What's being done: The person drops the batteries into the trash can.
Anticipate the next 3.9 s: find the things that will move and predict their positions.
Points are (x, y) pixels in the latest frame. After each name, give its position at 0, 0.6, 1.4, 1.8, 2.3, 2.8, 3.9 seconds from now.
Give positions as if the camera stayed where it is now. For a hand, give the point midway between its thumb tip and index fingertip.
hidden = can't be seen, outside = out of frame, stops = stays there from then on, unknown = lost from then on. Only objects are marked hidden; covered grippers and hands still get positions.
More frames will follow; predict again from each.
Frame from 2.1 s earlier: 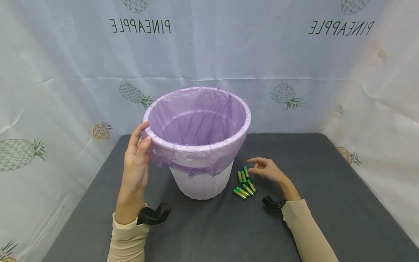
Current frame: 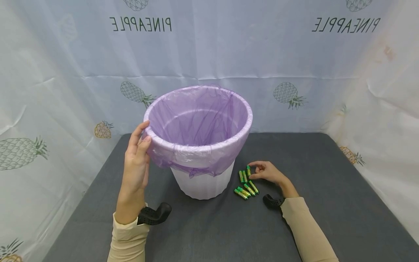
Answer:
green and yellow battery: (249, 171) (250, 166) (253, 162) (256, 161) (259, 156) (261, 149) (265, 133)
right hand: (250, 173) (251, 169) (255, 165) (258, 163) (261, 159) (264, 151) (268, 135)

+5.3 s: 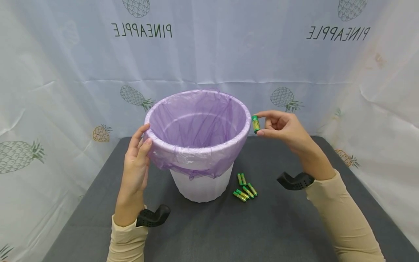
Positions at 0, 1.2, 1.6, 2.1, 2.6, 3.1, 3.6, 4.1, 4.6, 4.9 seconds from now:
green and yellow battery: (256, 124) (243, 121) (224, 137) hidden hidden hidden hidden hidden hidden hidden
right hand: (259, 126) (245, 124) (245, 122) (255, 128) (254, 147) (252, 161) (253, 167) (253, 171) (253, 179) (252, 183)

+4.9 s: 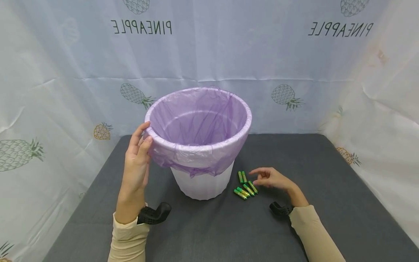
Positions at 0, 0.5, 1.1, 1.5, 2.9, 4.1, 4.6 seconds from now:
green and yellow battery: (253, 187) (253, 187) (252, 186) (253, 184) (259, 159) (263, 142) (265, 136)
right hand: (253, 181) (254, 187) (255, 189) (255, 187) (260, 162) (265, 145) (267, 138)

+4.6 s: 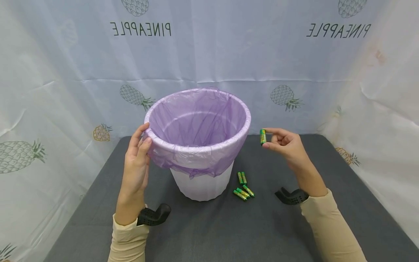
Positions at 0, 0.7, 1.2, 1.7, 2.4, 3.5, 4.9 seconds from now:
green and yellow battery: (263, 137) (262, 126) (254, 120) (247, 118) (243, 118) hidden hidden
right hand: (266, 139) (265, 127) (257, 121) (249, 119) (245, 119) (254, 142) (248, 162)

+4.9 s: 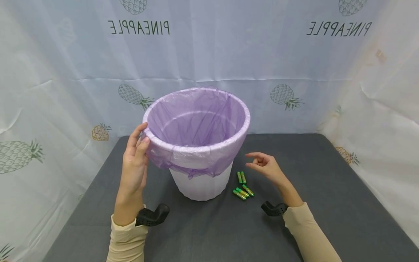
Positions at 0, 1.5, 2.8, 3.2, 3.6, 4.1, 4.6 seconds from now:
green and yellow battery: (243, 177) (243, 177) (243, 176) (243, 175) (245, 166) (252, 158) (257, 153)
right hand: (247, 162) (245, 179) (245, 179) (245, 178) (248, 169) (255, 162) (259, 156)

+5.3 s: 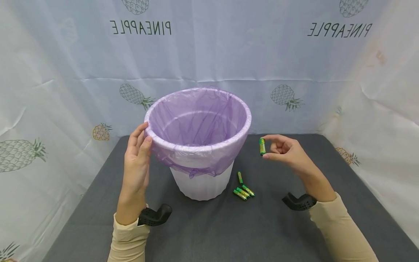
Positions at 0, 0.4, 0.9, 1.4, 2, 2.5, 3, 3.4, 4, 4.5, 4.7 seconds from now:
green and yellow battery: (263, 147) (263, 139) (263, 130) (261, 124) (248, 117) (242, 119) hidden hidden hidden hidden hidden
right hand: (265, 149) (266, 141) (266, 132) (264, 126) (250, 119) (245, 118) (257, 121) (256, 141) (252, 158) (247, 163) (247, 163)

